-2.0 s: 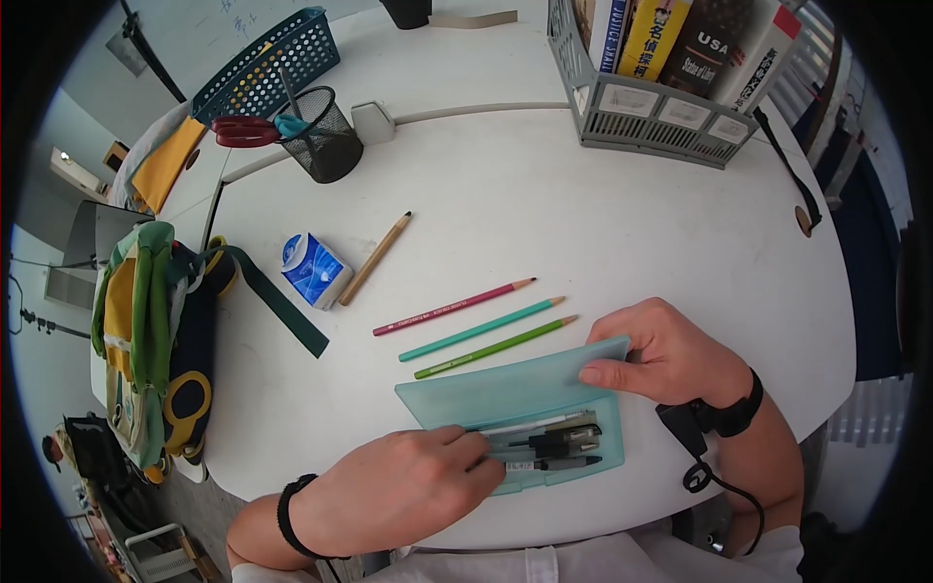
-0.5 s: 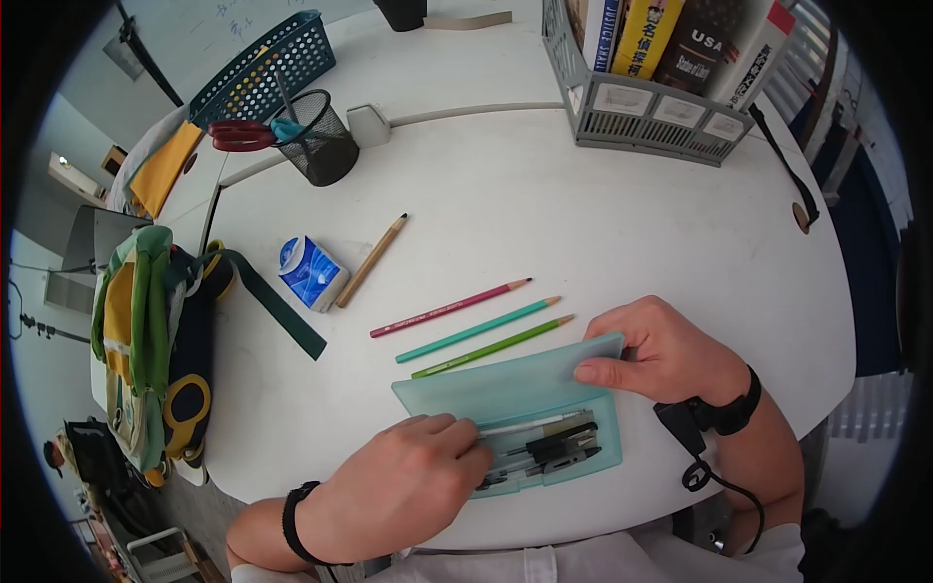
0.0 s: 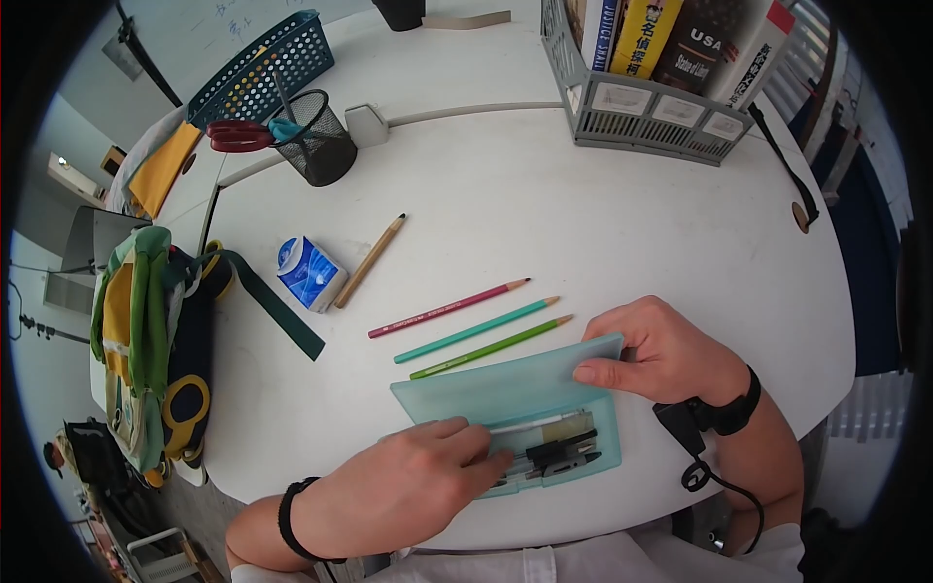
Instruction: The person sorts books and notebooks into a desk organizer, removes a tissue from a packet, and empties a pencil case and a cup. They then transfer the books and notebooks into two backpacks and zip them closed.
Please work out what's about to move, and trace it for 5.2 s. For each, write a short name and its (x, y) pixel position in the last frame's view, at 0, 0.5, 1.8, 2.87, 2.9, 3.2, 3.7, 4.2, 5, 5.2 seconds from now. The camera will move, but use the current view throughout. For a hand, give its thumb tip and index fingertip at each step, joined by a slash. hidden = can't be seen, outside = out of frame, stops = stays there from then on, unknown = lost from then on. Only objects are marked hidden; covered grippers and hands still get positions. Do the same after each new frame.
translucent teal pencil case: (525, 420) (523, 420) (527, 433) (503, 446) (503, 448) (521, 435) (523, 433) (523, 436) (516, 433) (514, 433)
wooden pencil with dark tip: (370, 261) (370, 261) (370, 261) (385, 307) (385, 307) (498, 497) (516, 428) (514, 426) (495, 425) (510, 422)
left hand: (457, 481)/(502, 462) (452, 477)/(484, 456) (471, 485)/(488, 473) (357, 332)/(356, 304) (355, 336)/(353, 307) (427, 482)/(449, 476) (459, 468)/(479, 445) (472, 479)/(490, 444) (456, 470)/(476, 446) (458, 464)/(478, 443)
right hand: (577, 378)/(589, 372) (575, 377)/(592, 374) (576, 422)/(596, 376) (572, 424)/(597, 375) (571, 425)/(595, 375) (572, 420)/(589, 375) (592, 398)/(586, 375) (591, 401)/(591, 382) (589, 411)/(594, 383) (588, 411)/(593, 382)

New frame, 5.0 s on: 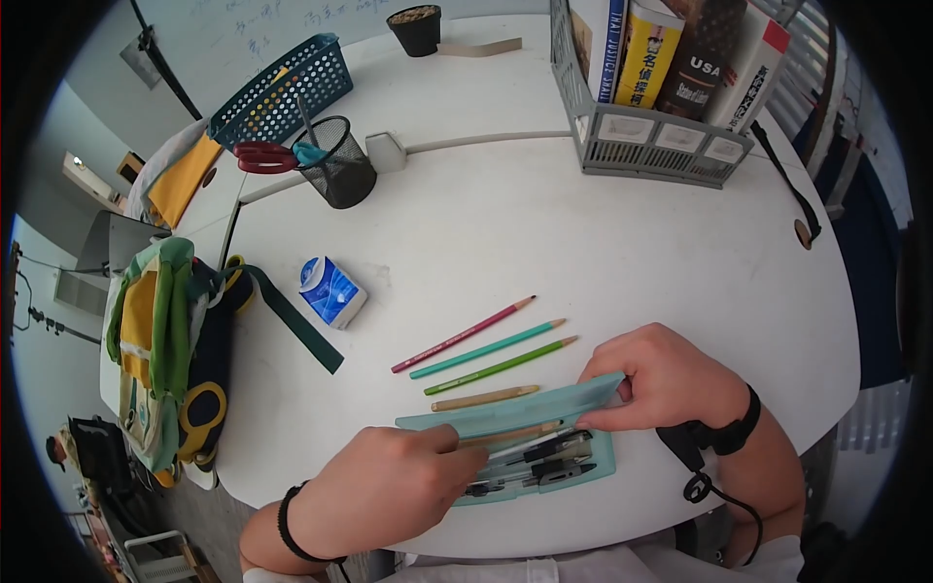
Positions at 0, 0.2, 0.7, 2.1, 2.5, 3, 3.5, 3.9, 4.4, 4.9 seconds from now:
translucent teal pencil case: (522, 445) (521, 445) (514, 459) (530, 443) (528, 446) (534, 461) (511, 463) (516, 442) (525, 421) (528, 424)
tan wooden pen: (485, 398) (485, 398) (485, 398) (527, 455) (524, 455) (519, 440) stops
red pencil: (465, 334) (465, 334) (465, 334) (465, 334) (465, 334) (465, 334) (468, 326) (441, 302) (548, 454) (540, 469)
left hand: (465, 477)/(484, 455) (467, 472)/(486, 454) (462, 530)/(468, 512) (486, 476)/(469, 472) (468, 487)/(485, 466) (483, 515)/(495, 501) (400, 367)/(416, 342) (369, 388)/(378, 360) (463, 486)/(493, 469) (448, 479)/(449, 471)
right hand: (591, 425)/(596, 399) (591, 425)/(596, 398) (613, 420)/(557, 417) (575, 417)/(588, 403) (572, 414)/(600, 407) (582, 424)/(591, 408) (581, 426)/(585, 415) (590, 377)/(598, 389) (592, 355)/(619, 393) (591, 359)/(616, 391)

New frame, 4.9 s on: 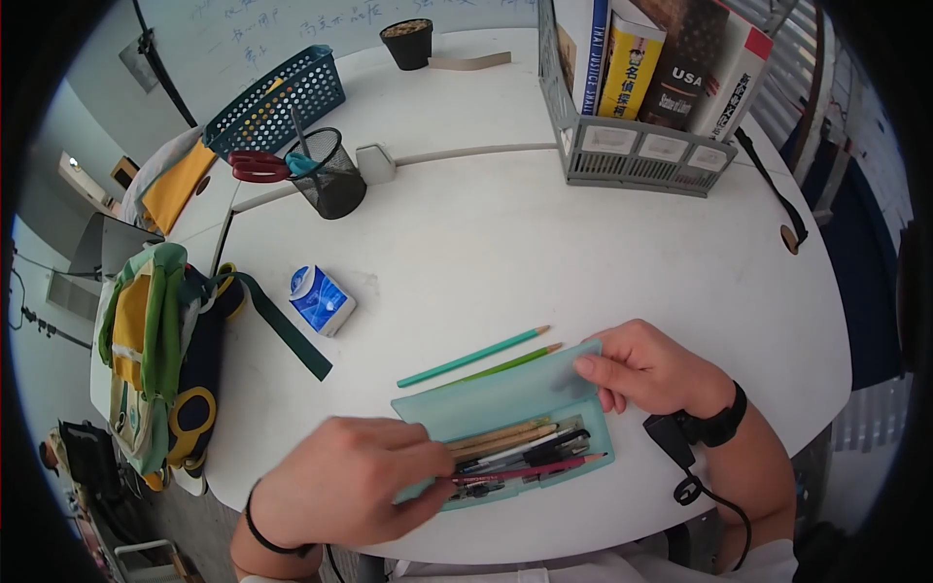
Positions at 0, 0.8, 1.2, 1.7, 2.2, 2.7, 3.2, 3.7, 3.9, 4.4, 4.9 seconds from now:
translucent teal pencil case: (513, 429) (498, 448) (512, 426) (514, 425) (495, 468) (501, 442) (514, 436) (514, 434) (511, 433) (509, 470) (500, 470)
teal pencil: (474, 356) (444, 318) (518, 449) (521, 444) (521, 466) (521, 466) (521, 466) (521, 466) (521, 466) hidden hidden
green pencil: (510, 363) (510, 363) (510, 363) (510, 363) (469, 364) (486, 450) (527, 442) (530, 452) (534, 463) hidden hidden
left hand: (434, 482)/(435, 474) (404, 379)/(389, 365) (464, 480)/(463, 470) (455, 473)/(466, 461) (424, 395)/(411, 379) (393, 458)/(390, 448) (451, 468)/(473, 457) (471, 495)/(476, 467) (473, 501)/(476, 481) (454, 498)/(434, 485) (448, 477)/(430, 443)
right hand: (574, 364)/(601, 396) (576, 406)/(574, 400) (576, 377)/(573, 388) (576, 376)/(574, 388) (591, 439)/(554, 418) (573, 381)/(584, 400) (573, 383)/(581, 399) (572, 384)/(582, 400) (571, 386)/(584, 400) (584, 459)/(554, 435) (563, 502)/(516, 419)

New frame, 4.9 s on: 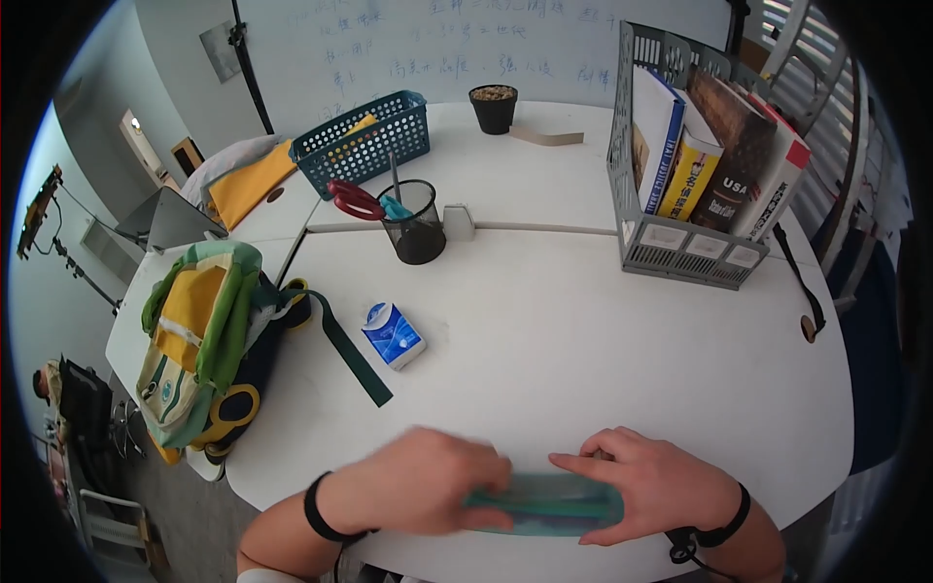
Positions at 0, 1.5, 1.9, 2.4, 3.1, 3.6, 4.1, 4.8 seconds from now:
translucent teal pencil case: (536, 504) (520, 411) (529, 346) (531, 246) (542, 242) stops
blue tissue packet: (394, 335) (556, 418) (569, 344) (557, 240) (553, 228) stops
black mesh pen cup: (414, 224) (414, 224) (414, 224) (414, 224) (416, 226) (502, 404) (527, 429) (628, 396)
red-handled scissors: (362, 204) (362, 204) (362, 204) (362, 204) (362, 204) (436, 361) (440, 432) (448, 439)
small blue-handled scissors: (397, 208) (397, 208) (397, 208) (397, 208) (397, 208) (482, 397) (485, 432) (480, 416)
thin gray pen: (397, 181) (397, 181) (397, 181) (397, 181) (397, 181) (529, 365) (471, 405) (510, 403)
left hand: (493, 504)/(484, 473) (531, 468)/(545, 425) (428, 335)/(416, 277) (414, 344)/(400, 280) (412, 245)/(397, 225) (459, 452)/(451, 433) (465, 459)/(463, 355) (441, 429)/(449, 409)
right hand: (584, 537)/(557, 463) (569, 463)/(563, 385) (580, 383)/(566, 319) (566, 271)/(561, 219) (566, 324)/(571, 229) (487, 464)/(493, 346) (530, 478)/(513, 390) (636, 444)/(619, 359)

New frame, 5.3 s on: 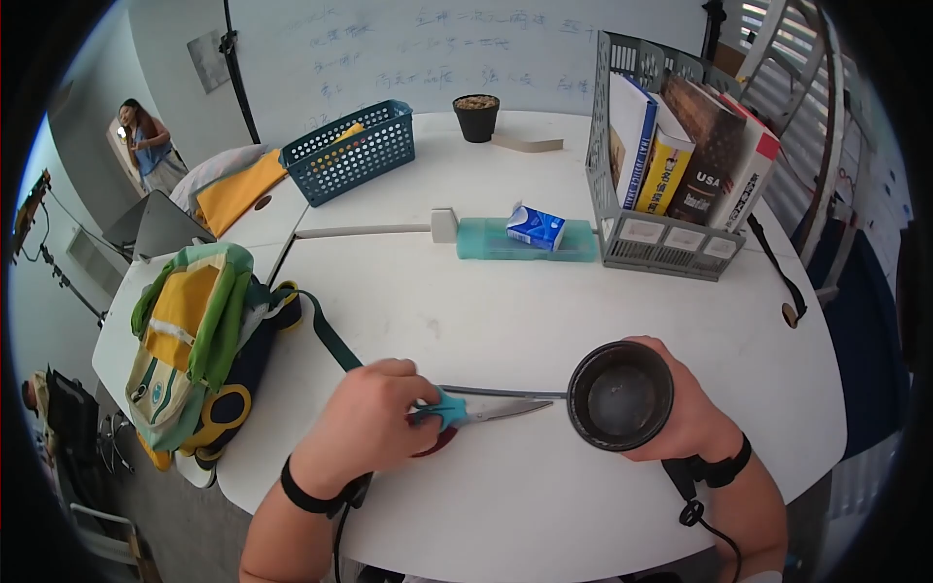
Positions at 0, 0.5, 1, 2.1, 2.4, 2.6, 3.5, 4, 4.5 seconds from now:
black mesh pen cup: (621, 395) (605, 410) (607, 407) (596, 424) (597, 413) (603, 406) (618, 387) (615, 390) (611, 394)
red-handled scissors: (464, 418) (464, 418) (464, 418) (464, 418) (455, 420) (459, 428) (439, 360) (431, 363) (453, 391)
small blue-handled scissors: (455, 411) (463, 381) (452, 394) (555, 435) (561, 426) (569, 416) (585, 396) (582, 399) (575, 404)
left hand: (431, 424)/(429, 410) (446, 420)/(439, 372) (444, 413)/(429, 388) (499, 413)/(486, 400) (406, 429)/(411, 406) (408, 449)/(420, 424) (391, 393)/(402, 323) (382, 396)/(389, 354) (401, 419)/(407, 380)
right hand: (618, 455)/(610, 352) (616, 447)/(604, 362) (617, 445)/(604, 359) (602, 459)/(590, 375) (604, 459)/(593, 371) (608, 454)/(599, 364) (625, 430)/(621, 344) (624, 431)/(618, 345) (619, 432)/(612, 348)

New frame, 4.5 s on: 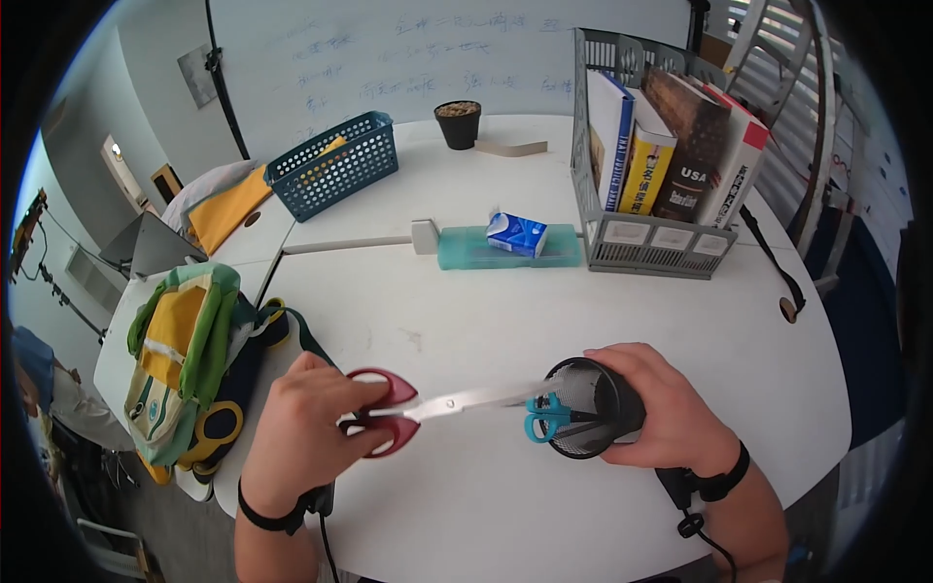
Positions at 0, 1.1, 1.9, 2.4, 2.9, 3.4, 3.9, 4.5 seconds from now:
black mesh pen cup: (592, 407) (601, 394) (602, 389) (604, 393) (606, 390) (582, 387) (461, 356) (377, 246)
red-handled scissors: (426, 407) (534, 438) (535, 427) (535, 439) (537, 437) (511, 404) (436, 403) (353, 235)
small blue-handled scissors: (555, 417) (568, 386) (571, 379) (574, 375) (579, 369) (546, 365) (468, 346) (361, 218)
thin gray pen: hidden (476, 404) (442, 383) (567, 388) (580, 392) (545, 395) hidden hidden
left hand: (378, 434)/(381, 396) (456, 420)/(454, 395) (414, 414)/(431, 393) (527, 401)/(539, 386) (547, 410)/(557, 387) (487, 466)/(502, 361) (487, 411)/(449, 310) (372, 264)/(337, 229)
right hand: (604, 444)/(592, 358) (602, 443)/(600, 356) (601, 443)/(602, 349) (603, 442)/(603, 347) (601, 439)/(603, 345) (563, 450)/(568, 348) (502, 444)/(509, 344) (602, 444)/(602, 361)

